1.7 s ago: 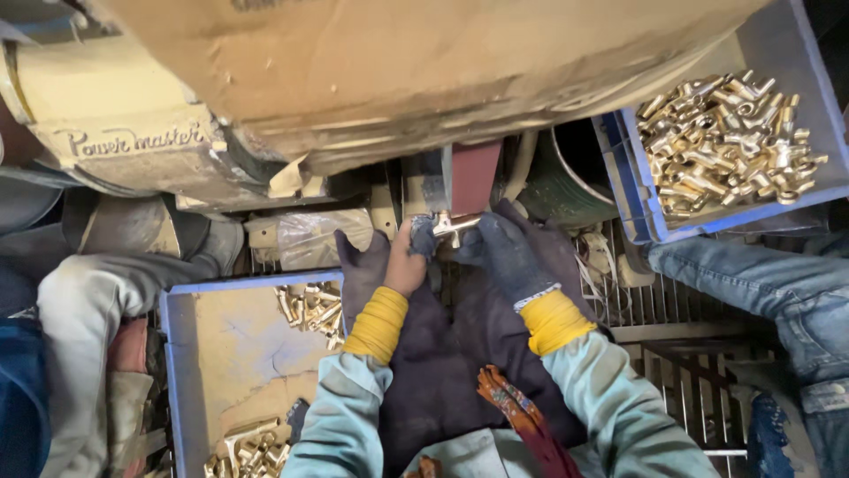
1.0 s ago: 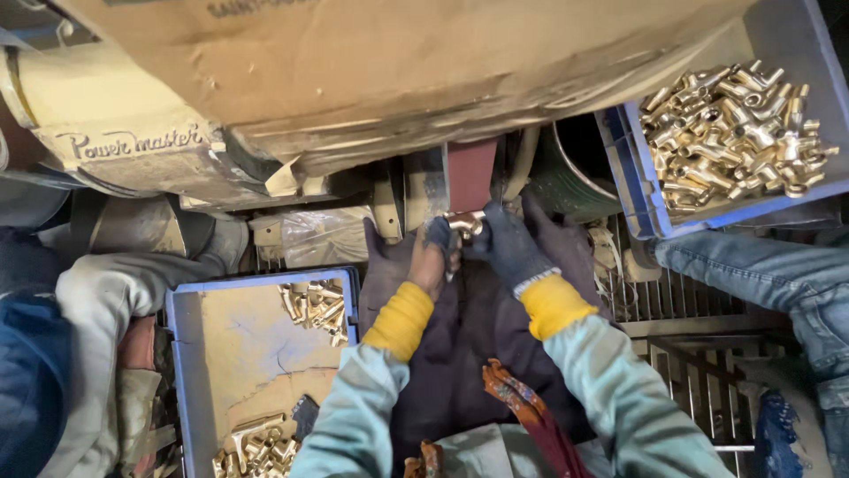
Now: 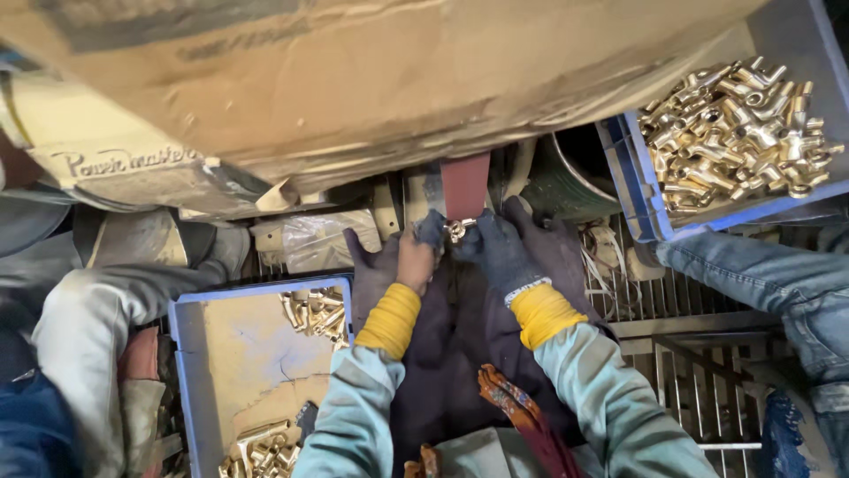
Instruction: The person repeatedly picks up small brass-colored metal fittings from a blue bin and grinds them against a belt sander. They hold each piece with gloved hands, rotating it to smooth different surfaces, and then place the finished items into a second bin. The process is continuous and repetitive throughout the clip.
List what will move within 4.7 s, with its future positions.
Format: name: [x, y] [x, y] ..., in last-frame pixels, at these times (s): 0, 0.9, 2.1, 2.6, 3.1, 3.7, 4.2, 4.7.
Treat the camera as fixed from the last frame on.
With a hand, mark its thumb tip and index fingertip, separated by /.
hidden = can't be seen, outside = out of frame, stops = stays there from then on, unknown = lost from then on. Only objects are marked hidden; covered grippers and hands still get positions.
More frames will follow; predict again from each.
brass cross-shaped fitting: [458, 228] [480, 297] [466, 227] [505, 293] [497, 280] [472, 224] [471, 218] [448, 285]
left hand: [434, 226]/[435, 230] [451, 282]/[452, 267] [444, 229]/[449, 226] [470, 313]/[469, 283] [465, 277]/[470, 259] [455, 231]/[459, 226] [454, 228]/[458, 221] [416, 297]/[411, 277]
right hand: [481, 215]/[470, 224] [496, 310]/[498, 272] [487, 209]/[485, 213] [530, 273]/[513, 247] [504, 294]/[501, 266] [486, 218]/[482, 209] [488, 200]/[481, 213] [471, 295]/[465, 277]

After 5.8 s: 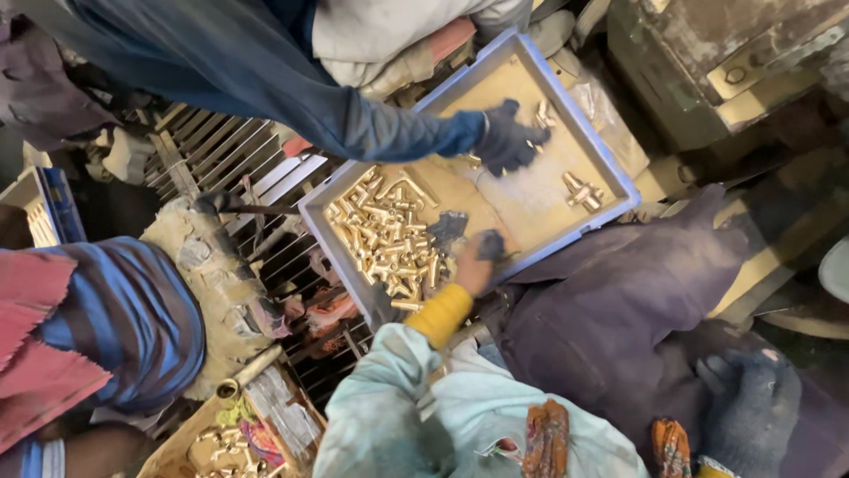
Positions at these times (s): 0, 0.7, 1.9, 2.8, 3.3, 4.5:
brass cross-shaped fitting: hidden [471, 239] [808, 451] [770, 351] [794, 382] [791, 378]
left hand: [492, 247]/[492, 229] [459, 247]/[456, 228] [788, 434]/[812, 412] [759, 312]/[781, 305] [789, 340]/[771, 346] [737, 346]/[744, 346]
right hand: [760, 367]/[761, 356] [731, 395]/[744, 384] outside/[847, 454] outside/[846, 400] [832, 420]/[814, 401] outside

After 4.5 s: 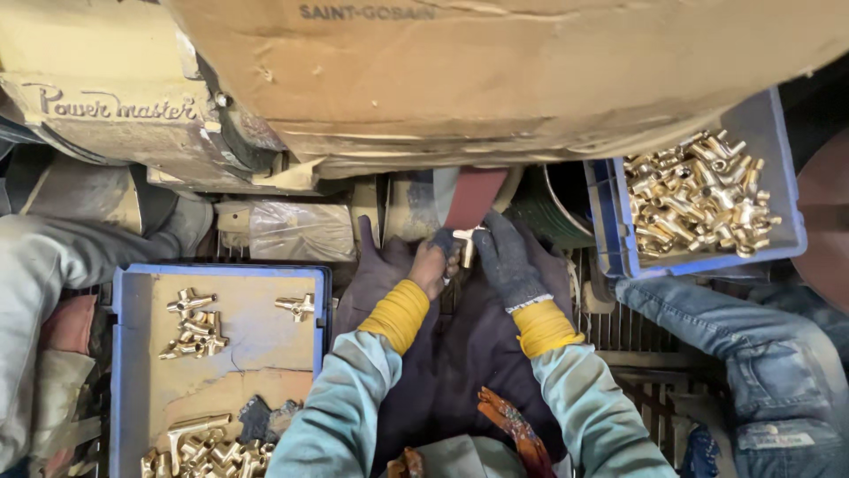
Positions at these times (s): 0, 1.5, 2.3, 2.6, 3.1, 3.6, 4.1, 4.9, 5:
brass cross-shaped fitting: [467, 239] [483, 265] [465, 244] [479, 256] [469, 244] [462, 272] [445, 245] [454, 261] [447, 251]
left hand: [445, 244]/[449, 238] [443, 258]/[450, 253] [436, 233]/[442, 239] [442, 247]/[449, 249] [440, 232]/[446, 242] [429, 268]/[430, 262] [418, 246]/[417, 239] [424, 270]/[422, 259] [420, 263]/[418, 250]
right hand: [479, 233]/[481, 210] [498, 279]/[502, 251] [485, 237]/[477, 241] [500, 264]/[502, 250] [489, 242]/[486, 234] [495, 282]/[485, 284] [472, 247]/[459, 253] [505, 267]/[490, 261] [492, 258]/[479, 249]

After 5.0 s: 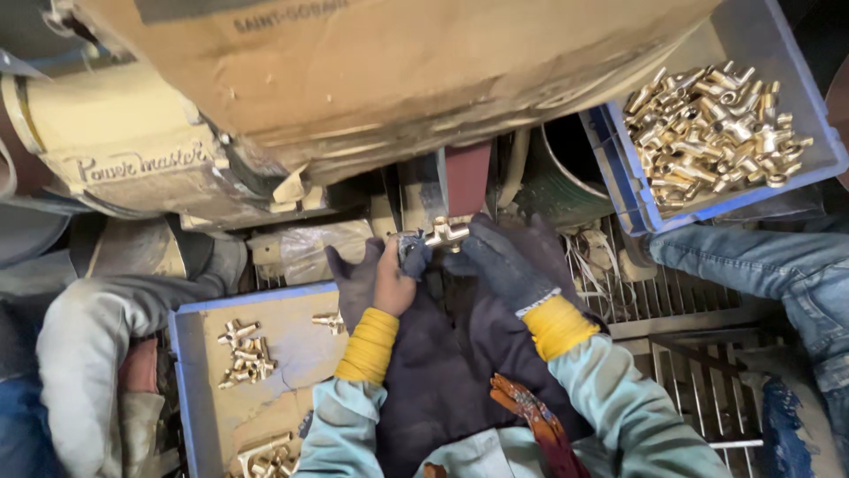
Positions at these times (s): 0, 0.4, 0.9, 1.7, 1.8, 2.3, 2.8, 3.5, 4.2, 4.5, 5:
brass cross-shaped fitting: [444, 235] [449, 231] [472, 249] [480, 233] [477, 228] [469, 231] [474, 241] [473, 231] [448, 232] [453, 230] [464, 229]
left hand: [421, 251]/[418, 239] [417, 242]/[415, 224] [457, 276]/[449, 267] [457, 242]/[463, 238] [454, 242]/[458, 233] [455, 232]/[460, 232] [453, 237]/[460, 234] [458, 227]/[465, 234] [427, 247]/[431, 225] [432, 246]/[431, 225] [445, 245]/[441, 230]
right hand: [487, 234]/[474, 228] [463, 235]/[452, 234] [489, 270]/[473, 266] [493, 246]/[489, 224] [488, 237]/[484, 220] [477, 230]/[479, 212] [483, 244]/[484, 226] [486, 222]/[484, 221] [482, 226]/[470, 231] [467, 228]/[464, 229] [468, 233]/[467, 227]

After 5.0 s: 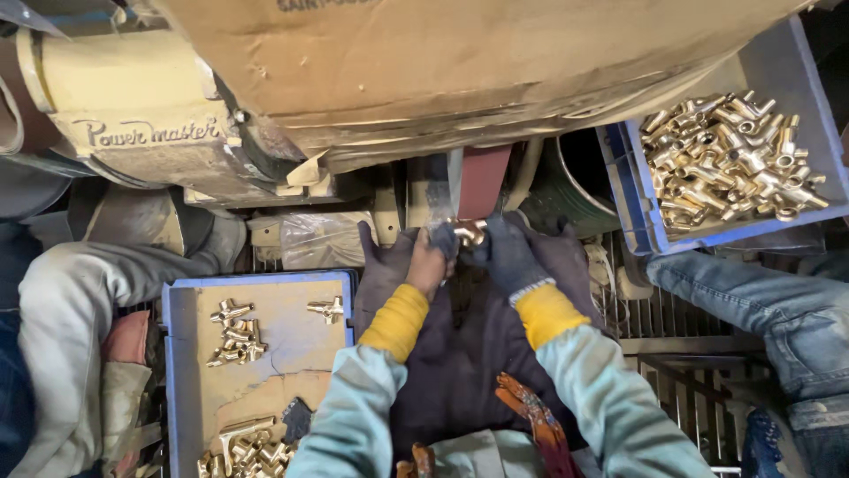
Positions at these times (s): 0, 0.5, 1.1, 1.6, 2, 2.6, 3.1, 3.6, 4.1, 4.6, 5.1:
brass cross-shaped fitting: [468, 231] [454, 231] [468, 251] [453, 230] [466, 229] [491, 328] [485, 243] [472, 227] [474, 225] [503, 305] [495, 286]
left hand: [447, 245]/[443, 229] [428, 243]/[428, 221] [437, 252]/[441, 240] [426, 247]/[427, 220] [437, 231]/[435, 222] [460, 299]/[457, 277] [443, 247]/[450, 233] [444, 230]/[447, 224] [449, 232]/[454, 227] [466, 315]/[468, 287] [463, 281]/[471, 266]
right hand: [473, 237]/[472, 230] [476, 230]/[470, 230] [500, 235]/[482, 242] [482, 229]/[474, 234] [491, 215]/[479, 227] [491, 318]/[486, 281] [500, 253]/[507, 229] [490, 219]/[487, 213] [499, 206]/[485, 217] [515, 307]/[511, 270] [502, 298]/[503, 268]

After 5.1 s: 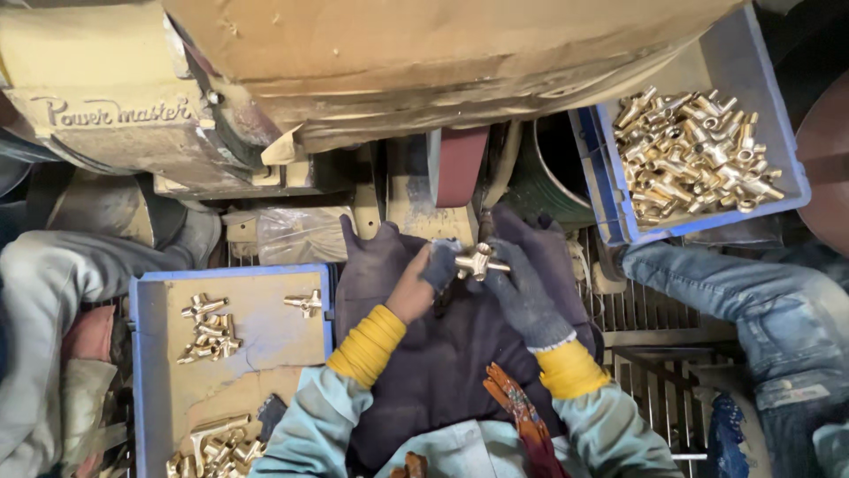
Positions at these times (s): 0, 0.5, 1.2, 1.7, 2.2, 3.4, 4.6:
brass cross-shaped fitting: [479, 263] [463, 211] [464, 204] [326, 286] [313, 286] stops
brass cross-shaped fitting: hidden hidden hidden hidden hidden [335, 343] [445, 222]
left hand: [448, 261]/[455, 246] [441, 224]/[444, 215] [447, 205]/[451, 205] [311, 300]/[308, 289] [304, 323]/[284, 314] [334, 375]/[320, 360] [433, 192]/[431, 186]
right hand: [486, 275]/[487, 247] [480, 208]/[477, 194] [485, 194]/[474, 203] [434, 294]/[433, 273] [432, 272]/[430, 254] [411, 334]/[403, 322] [455, 224]/[447, 210]

